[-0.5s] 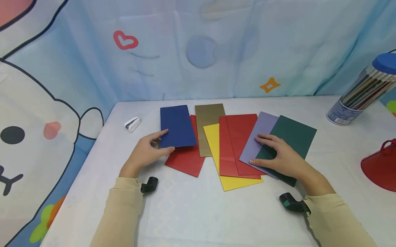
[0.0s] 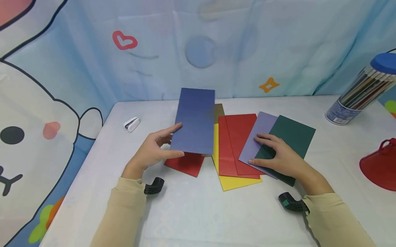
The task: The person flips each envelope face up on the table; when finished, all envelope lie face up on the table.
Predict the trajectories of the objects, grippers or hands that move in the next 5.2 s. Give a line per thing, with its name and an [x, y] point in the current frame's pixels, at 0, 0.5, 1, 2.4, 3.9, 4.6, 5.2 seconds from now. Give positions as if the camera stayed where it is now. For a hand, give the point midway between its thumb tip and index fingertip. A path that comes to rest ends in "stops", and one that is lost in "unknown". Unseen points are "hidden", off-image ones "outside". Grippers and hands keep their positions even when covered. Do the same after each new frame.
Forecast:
dark blue envelope: [194, 121] [234, 157] [235, 165] [223, 146] [229, 198] [231, 214] [231, 214]
red envelope: [187, 161] [187, 161] [187, 161] [187, 161] [187, 161] [187, 161] [191, 146]
left hand: [194, 138] [230, 170] [234, 181] [198, 125] [214, 183] [215, 166] [195, 147]
right hand: [262, 150] [267, 141] [263, 146] [259, 145] [263, 181] [262, 177] [257, 150]

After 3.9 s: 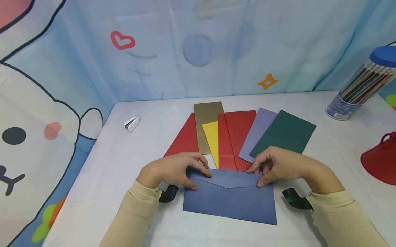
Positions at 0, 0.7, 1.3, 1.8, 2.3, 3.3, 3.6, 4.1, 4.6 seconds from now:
dark blue envelope: [229, 196] [231, 212] stops
red envelope: [187, 142] [187, 142] [188, 143] [186, 141] [180, 133] [214, 148] [224, 158] [229, 157] [229, 158]
left hand: [214, 181] [214, 164] [195, 146] [189, 145] [181, 133] [205, 144] [215, 151] [216, 149] [219, 164]
right hand: [262, 178] [262, 173] [256, 147] [257, 150] unknown

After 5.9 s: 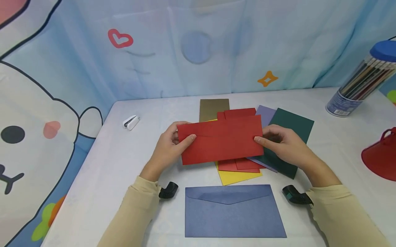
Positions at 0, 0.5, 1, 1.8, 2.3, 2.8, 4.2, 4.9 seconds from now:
red envelope: [221, 140] [219, 145] [227, 173] [231, 207] stops
gold envelope: [213, 112] [213, 112] [213, 112] [213, 112] [212, 117] [200, 128] [184, 127] [204, 117]
left hand: [204, 131] [203, 133] [210, 157] [215, 176] [215, 151] [198, 155] [192, 135] [206, 133]
right hand: [265, 138] [262, 132] [268, 156] [272, 176] [269, 168] [269, 168] [264, 153] [264, 153]

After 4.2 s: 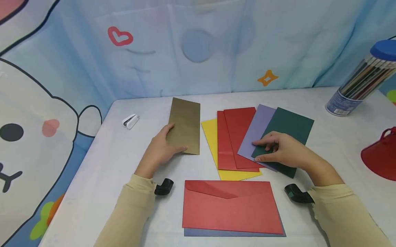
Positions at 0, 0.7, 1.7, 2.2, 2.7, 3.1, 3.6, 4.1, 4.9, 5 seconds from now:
gold envelope: [184, 126] [204, 116] [238, 161] [239, 162] [238, 159] [239, 146] [224, 124] [221, 134] [225, 155] [226, 157]
left hand: [191, 134] [206, 132] [231, 180] [232, 179] [232, 175] [225, 161] [208, 129] [201, 119] [213, 144] [214, 146]
right hand: [264, 152] [264, 152] [265, 143] unknown

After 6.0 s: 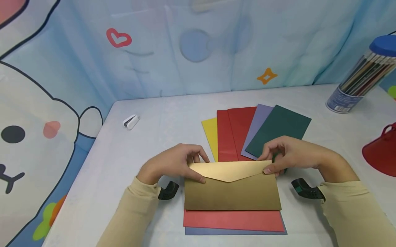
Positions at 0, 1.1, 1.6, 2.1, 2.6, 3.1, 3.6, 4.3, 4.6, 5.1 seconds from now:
gold envelope: [231, 186] [234, 206] stops
red envelope: [225, 138] [225, 138] [225, 138] [217, 138] [217, 138] [209, 143] [200, 143] [196, 140] [198, 140] [200, 141]
yellow envelope: [212, 141] [212, 141] [213, 141] [203, 131] [202, 130] [213, 149] stops
lavender envelope: [256, 128] [256, 128] [256, 128] [256, 123] [262, 113] stops
red envelope: [239, 131] [239, 131] [239, 131] [240, 127] [236, 147] stops
left hand: [217, 171] [227, 169] [226, 161] [213, 149] [215, 150] [201, 151] [185, 149] [194, 147] [197, 149] [198, 146]
right hand: [272, 168] [277, 160] [272, 161] [268, 157] [268, 157] [267, 157] [266, 157] [242, 132] [227, 123] [227, 123]

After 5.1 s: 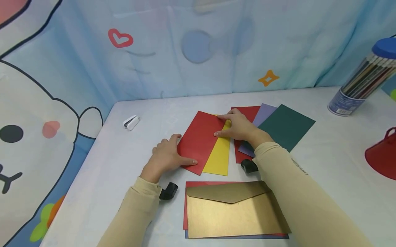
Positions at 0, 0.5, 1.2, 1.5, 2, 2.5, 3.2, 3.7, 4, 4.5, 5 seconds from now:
red envelope: [200, 142] [200, 137] [198, 136] [195, 129] [213, 119] [219, 127] [227, 165] [230, 198] [230, 204] stops
yellow envelope: [220, 149] [220, 149] [220, 149] [220, 149] [220, 149] [220, 149] [220, 149] [220, 149] [220, 149] [210, 142] [205, 141]
left hand: [199, 147] [198, 141] [193, 140] [188, 133] [193, 127] [197, 128] [206, 153] [210, 183] [213, 166] [204, 151] [194, 150]
right hand: [228, 125] [230, 123] [230, 123] [234, 118] [257, 109] [265, 114] [272, 148] [275, 176] [272, 176] [260, 159] [244, 144]

